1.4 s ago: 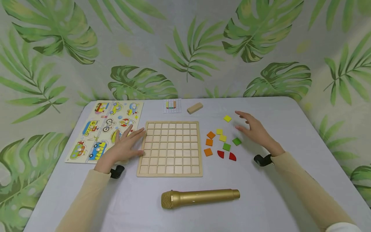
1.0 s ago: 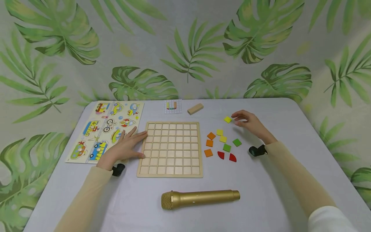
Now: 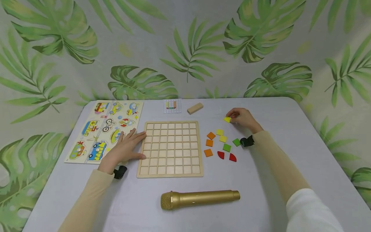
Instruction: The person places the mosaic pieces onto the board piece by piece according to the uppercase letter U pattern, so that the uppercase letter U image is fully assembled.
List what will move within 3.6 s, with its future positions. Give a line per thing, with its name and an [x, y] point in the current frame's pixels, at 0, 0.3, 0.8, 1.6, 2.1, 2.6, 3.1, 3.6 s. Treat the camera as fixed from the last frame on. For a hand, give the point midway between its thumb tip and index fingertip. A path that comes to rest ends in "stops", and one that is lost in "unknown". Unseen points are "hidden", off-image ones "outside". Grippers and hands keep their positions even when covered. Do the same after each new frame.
yellow square tile: [227, 119] [227, 120] [229, 120] [196, 123] [170, 127] [157, 130] stops
right hand: [230, 118] [230, 119] [232, 118] [199, 121] [174, 125] [161, 128] stops

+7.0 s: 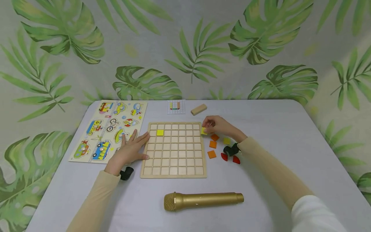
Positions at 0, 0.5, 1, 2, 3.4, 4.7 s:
yellow square tile: [203, 131] [180, 133] [164, 135] [159, 140] stops
right hand: [206, 129] [181, 131] [166, 133] [162, 137] [225, 128] [228, 140]

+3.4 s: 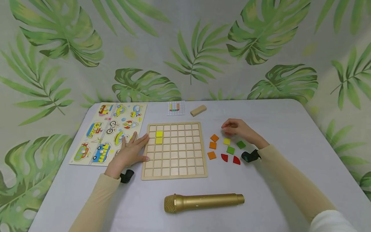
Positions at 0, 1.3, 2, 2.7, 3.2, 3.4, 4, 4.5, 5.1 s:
yellow square tile: [227, 141] [227, 142] [218, 139] [188, 138] [172, 140] [163, 143] [158, 148] stops
right hand: [224, 129] [228, 140] [219, 137] [189, 136] [174, 138] [166, 140] [161, 146] [169, 141] [209, 135]

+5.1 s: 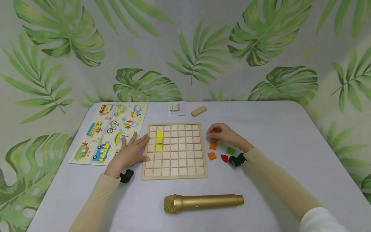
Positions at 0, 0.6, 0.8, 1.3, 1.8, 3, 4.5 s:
red quarter-circle tile: [224, 158] [224, 158] [224, 158] [224, 158] [224, 157] [202, 149] [158, 154]
right hand: [209, 135] [228, 139] [229, 142] [226, 152] [225, 157] [204, 147] [161, 152]

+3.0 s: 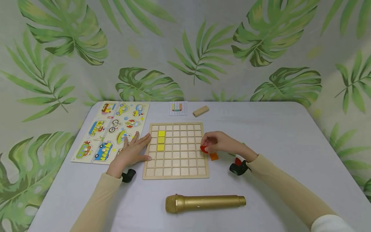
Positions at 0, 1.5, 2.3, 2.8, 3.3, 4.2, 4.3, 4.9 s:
red quarter-circle tile: [204, 149] [160, 154] stops
right hand: [206, 148] [163, 152] [165, 153] [165, 152] [186, 144] [232, 142] [234, 143] [236, 146]

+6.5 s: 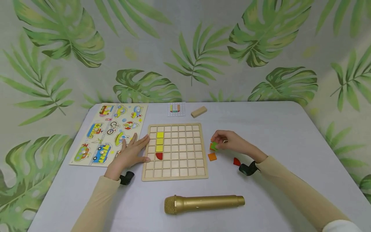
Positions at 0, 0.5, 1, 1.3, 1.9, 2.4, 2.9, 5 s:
green square tile: [213, 146] [190, 150] [171, 153] [166, 156] stops
right hand: [215, 144] [192, 147] [173, 151] [169, 153] [169, 152] [188, 144] [218, 137] [241, 145]

